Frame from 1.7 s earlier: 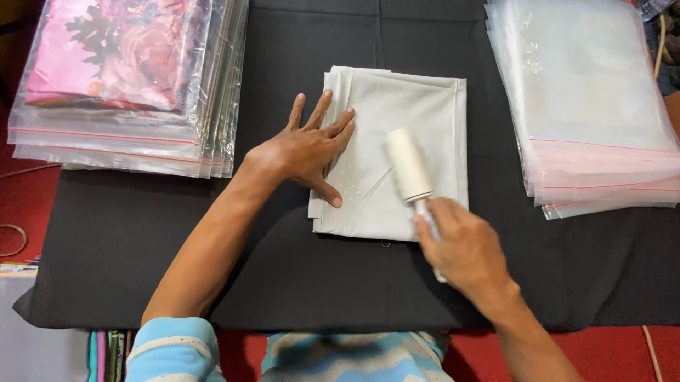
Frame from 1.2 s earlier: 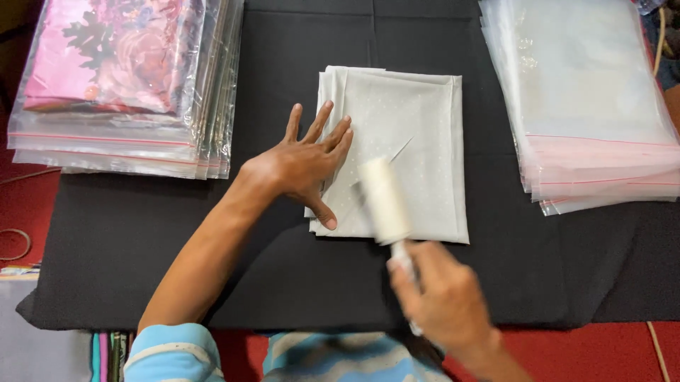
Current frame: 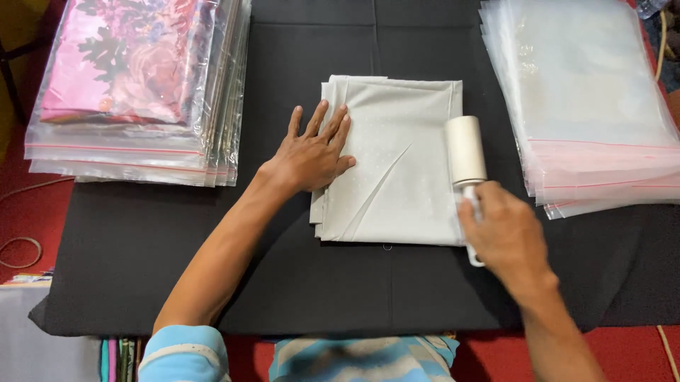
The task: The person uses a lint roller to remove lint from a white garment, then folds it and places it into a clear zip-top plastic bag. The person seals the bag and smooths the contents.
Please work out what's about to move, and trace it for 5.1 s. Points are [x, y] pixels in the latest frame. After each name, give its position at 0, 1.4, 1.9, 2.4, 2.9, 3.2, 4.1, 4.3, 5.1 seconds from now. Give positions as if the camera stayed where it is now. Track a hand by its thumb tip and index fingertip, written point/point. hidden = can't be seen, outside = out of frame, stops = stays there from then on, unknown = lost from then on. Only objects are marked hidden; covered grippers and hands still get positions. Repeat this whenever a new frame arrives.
white lint roller: [467, 176] [384, 122] [382, 226] [399, 123] [503, 86] [481, 70] [420, 106] [396, 134] [394, 231]
left hand: [355, 158]/[346, 121] [307, 102]/[344, 76] [327, 104]/[355, 77] [341, 116]/[345, 92] [355, 95]/[335, 64] [358, 107]/[329, 83] [353, 95]/[362, 80] [353, 100]/[360, 85] [346, 224]/[357, 136]
right hand: [468, 201]/[477, 199] [405, 133]/[399, 121] [416, 227]/[400, 215] [408, 151]/[417, 144] [511, 111]/[505, 111] [473, 97]/[478, 99] [436, 114]/[435, 116] [417, 143]/[409, 135] [403, 257]/[405, 251]

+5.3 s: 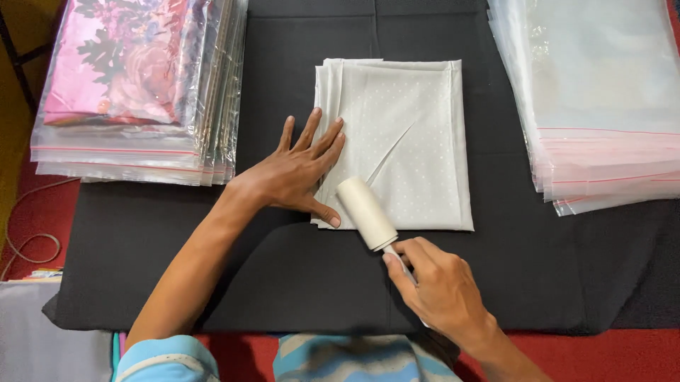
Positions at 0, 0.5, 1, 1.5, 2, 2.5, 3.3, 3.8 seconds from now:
white lint roller: [379, 235] [505, 218] [410, 234] [529, 233] stops
clear zip-top plastic bag: [598, 79] [598, 79] [598, 79] [598, 79] [598, 79] [597, 77] [440, 26] [394, 16]
left hand: [340, 226]/[345, 134] [343, 231]/[346, 133] [345, 230]/[345, 132] [348, 230]/[348, 123] [367, 200]/[353, 104] [384, 150]/[375, 85] [441, 61]/[423, 61] [356, 46]/[375, 36]
right hand: [390, 258]/[399, 253] [492, 234]/[497, 245] [405, 258]/[411, 258] [517, 255]/[521, 263] [603, 213]/[596, 213] [595, 135]/[589, 136] [441, 71]/[456, 66] [421, 44]/[415, 38]

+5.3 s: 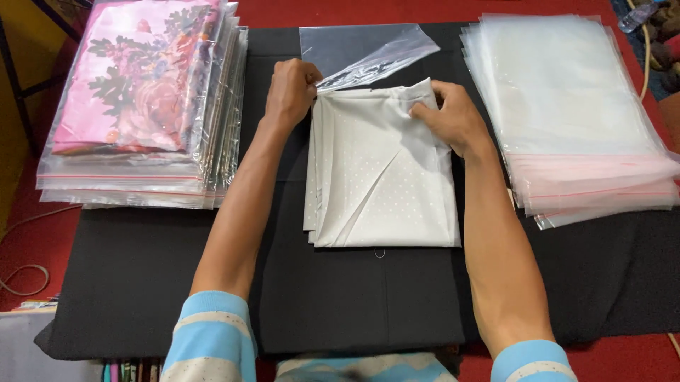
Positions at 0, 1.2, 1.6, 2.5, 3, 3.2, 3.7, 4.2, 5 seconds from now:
clear zip-top plastic bag: [363, 55] [355, 56] [341, 53] [358, 57] [341, 57] [329, 55] [329, 64] [335, 65] [366, 66]
left hand: [302, 87]/[318, 84] [301, 95]/[312, 89] [307, 94]/[313, 81] [311, 119]/[328, 101] [306, 118]/[321, 96] [311, 126]/[324, 93] [362, 96]/[370, 89] [376, 79]/[379, 83] [400, 100]/[404, 101]
right hand: [417, 109]/[412, 105] [425, 98]/[440, 77] [360, 103]/[358, 87] [351, 119]/[347, 99] [331, 100]/[349, 95] [326, 102]/[348, 98] [416, 99]/[441, 100] [404, 105]/[404, 100] [420, 96]/[443, 79]

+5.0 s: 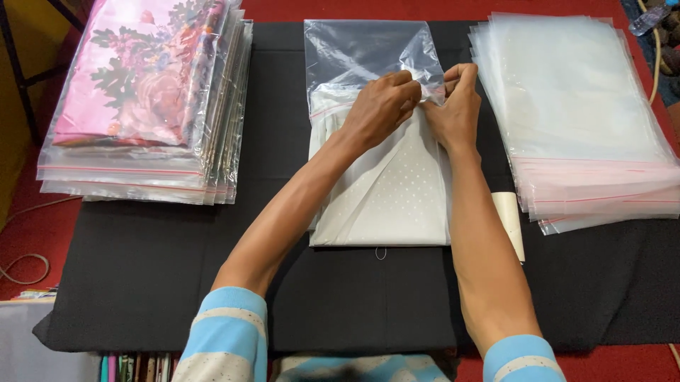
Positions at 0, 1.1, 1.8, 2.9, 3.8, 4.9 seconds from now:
clear zip-top plastic bag: [372, 66] [377, 66] [380, 66] [371, 72] [366, 81] [363, 70]
left hand: [405, 101]/[410, 102] [327, 110]/[339, 99] [313, 101]/[314, 86] [314, 124]/[314, 108] [330, 126]/[329, 110] [363, 139]/[365, 136]
right hand: [425, 97]/[449, 81] [445, 101]/[444, 95] [457, 103]/[460, 92] [457, 114]/[457, 104] [454, 117]/[454, 108] [364, 153]/[362, 123]

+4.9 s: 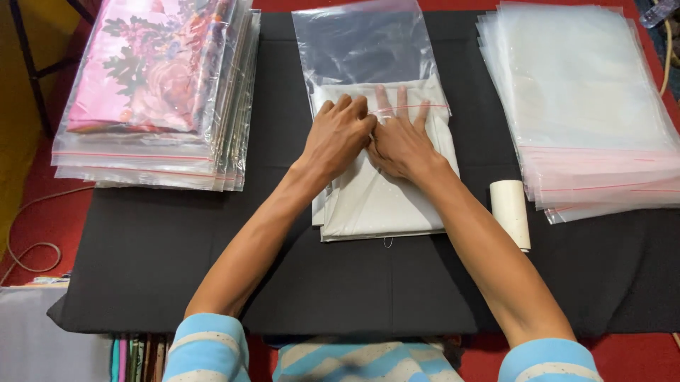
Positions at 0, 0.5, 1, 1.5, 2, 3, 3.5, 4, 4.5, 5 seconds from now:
folded white garment: [385, 161] [393, 167] [393, 167] [393, 167] [393, 167] [385, 150] [386, 135] [384, 122] [377, 106] [384, 110]
clear zip-top plastic bag: [369, 62] [369, 71] [373, 73] [366, 79] [378, 79] [376, 65] [376, 57] [371, 56] [359, 49] [367, 61]
left hand: [368, 130]/[370, 128] [315, 124]/[312, 124] [320, 132]/[314, 111] [320, 147]/[318, 121] [342, 136]/[341, 122] [357, 122]/[361, 129] [353, 118]/[357, 116] [340, 118]/[349, 120] [333, 117]/[340, 101] [337, 117]/[330, 109]
right hand: [369, 145]/[367, 115] [453, 101]/[455, 97] [464, 117]/[466, 104] [461, 121]/[464, 115] [465, 120]/[460, 116] [365, 132]/[373, 111] [367, 105]/[373, 85] [366, 104]/[369, 92] [364, 114]/[362, 82] [447, 90]/[441, 84]

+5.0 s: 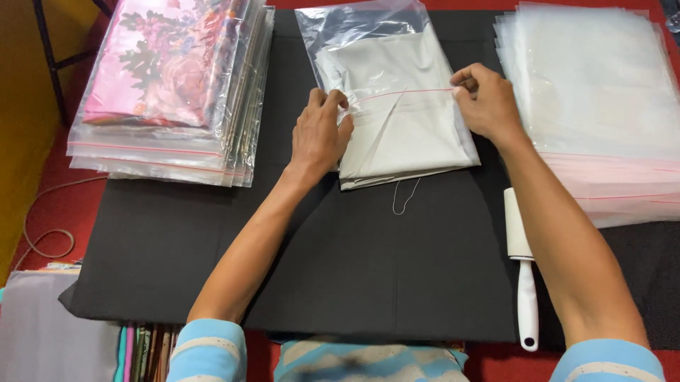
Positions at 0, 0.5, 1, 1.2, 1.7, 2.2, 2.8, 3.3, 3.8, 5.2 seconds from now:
folded white garment: [395, 110] [403, 165] [405, 162] [401, 150] [395, 120] [391, 103] [395, 108] [396, 134] [393, 108] [394, 114]
clear zip-top plastic bag: [379, 60] [401, 92] [403, 91] [397, 87] [388, 72] [385, 69] [389, 84] [395, 118] stops
left hand: [347, 117]/[341, 108] [348, 171]/[359, 141] [393, 145]/[393, 153] [392, 142]/[390, 154] [371, 129]/[379, 128] [371, 130]/[381, 125] [369, 137]/[386, 136] [388, 186]/[410, 169] [363, 143]/[364, 123] [350, 114]/[350, 86]
right hand: [460, 91]/[455, 85] [471, 158]/[466, 156] [382, 166]/[386, 142] [379, 167]/[378, 129] [382, 140]/[381, 103] [377, 141]/[375, 98] [386, 141]/[385, 109] [376, 161]/[383, 151] [377, 132]/[372, 93] [384, 119]/[384, 92]

